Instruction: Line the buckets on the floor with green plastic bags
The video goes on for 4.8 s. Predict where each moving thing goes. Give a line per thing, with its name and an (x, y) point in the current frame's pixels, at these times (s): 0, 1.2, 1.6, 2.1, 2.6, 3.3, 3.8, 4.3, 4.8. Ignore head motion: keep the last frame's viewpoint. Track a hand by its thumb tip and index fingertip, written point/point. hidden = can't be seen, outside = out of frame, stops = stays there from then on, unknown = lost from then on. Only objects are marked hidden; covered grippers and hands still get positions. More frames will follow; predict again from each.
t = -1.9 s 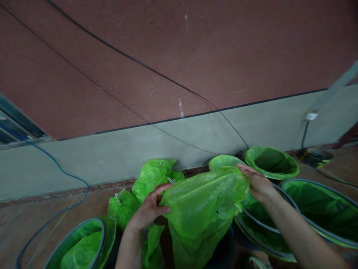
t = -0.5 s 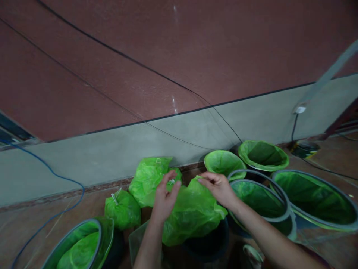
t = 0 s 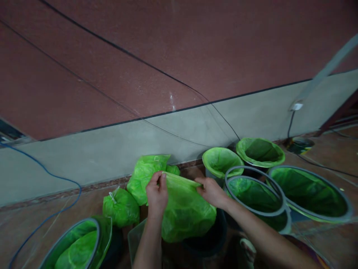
green plastic bag: (186, 208) (157, 193) (158, 180) (182, 173) (183, 190) (171, 180) (173, 185) (176, 175) (180, 173)
left hand: (164, 175)/(166, 176) (94, 189)/(94, 192) (99, 188)/(98, 191) (157, 178)/(167, 178) (167, 186)/(165, 182) (149, 186)/(150, 179) (153, 187)/(154, 181) (146, 186)/(144, 182) (143, 183)/(139, 174)
right hand: (200, 189)/(195, 192) (200, 186)/(199, 187) (210, 171)/(209, 169) (196, 211)/(185, 211) (195, 193)/(191, 193) (212, 164)/(211, 162) (212, 168)/(207, 166) (220, 163)/(216, 161) (224, 164)/(226, 162)

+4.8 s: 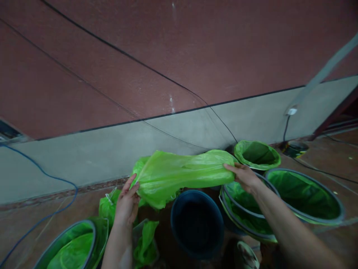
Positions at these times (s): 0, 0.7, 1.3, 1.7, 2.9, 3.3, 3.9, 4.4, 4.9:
green plastic bag: (179, 174) (193, 177) (183, 165) (182, 175) (191, 201) (181, 190) (188, 183) (180, 181) (179, 185)
left hand: (142, 183)/(138, 175) (145, 183)/(142, 172) (143, 189)/(142, 175) (136, 187)/(136, 186) (152, 197)/(143, 175) (148, 186)/(143, 180) (150, 181)/(148, 182) (137, 187)/(133, 173) (143, 194)/(141, 179)
right hand: (222, 165)/(224, 164) (235, 159)/(237, 154) (219, 181)/(213, 167) (223, 170)/(222, 170) unknown

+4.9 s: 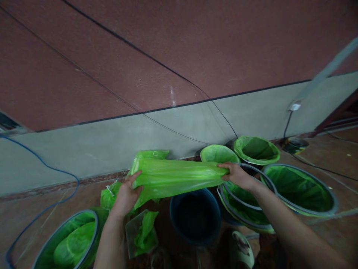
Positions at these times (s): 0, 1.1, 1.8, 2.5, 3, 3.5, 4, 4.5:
green plastic bag: (178, 178) (171, 205) (200, 212) (196, 213) (198, 210) (201, 212) (194, 220) (196, 222)
left hand: (143, 186)/(141, 171) (149, 191)/(153, 185) (191, 210)/(195, 210) (194, 203)/(195, 205) (177, 192)/(182, 192) (180, 198)/(179, 192) (161, 194)/(163, 193) (180, 198)/(181, 202)

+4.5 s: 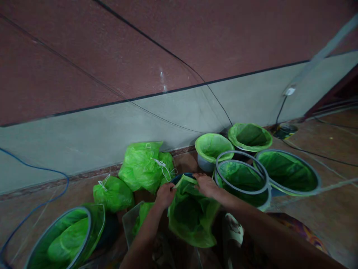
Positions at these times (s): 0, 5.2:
green plastic bag: (191, 211) (180, 203)
left hand: (174, 189)/(176, 193) (198, 214)/(201, 212)

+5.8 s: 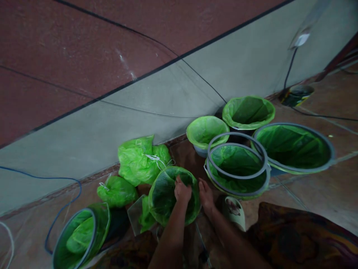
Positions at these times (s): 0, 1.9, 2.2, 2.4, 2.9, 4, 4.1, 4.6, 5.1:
green plastic bag: (173, 197) (176, 203) (178, 203) (179, 203) (182, 206) (184, 202) (183, 202) (186, 201) (180, 194)
left hand: (188, 185)/(178, 176) (185, 184)/(183, 184) (179, 190)/(181, 191) (178, 191)/(180, 192) (158, 185)/(156, 182) (159, 189)/(163, 186) (159, 182)/(161, 179) (166, 183)/(162, 175) (159, 166)/(160, 167)
right hand: (200, 182)/(198, 179) (195, 170)/(194, 169) (189, 177)/(189, 173) (191, 182)/(191, 176) (177, 176)/(174, 173) (180, 175)/(176, 176) (175, 169)/(172, 171) (176, 173)/(176, 173) (184, 168)/(189, 161)

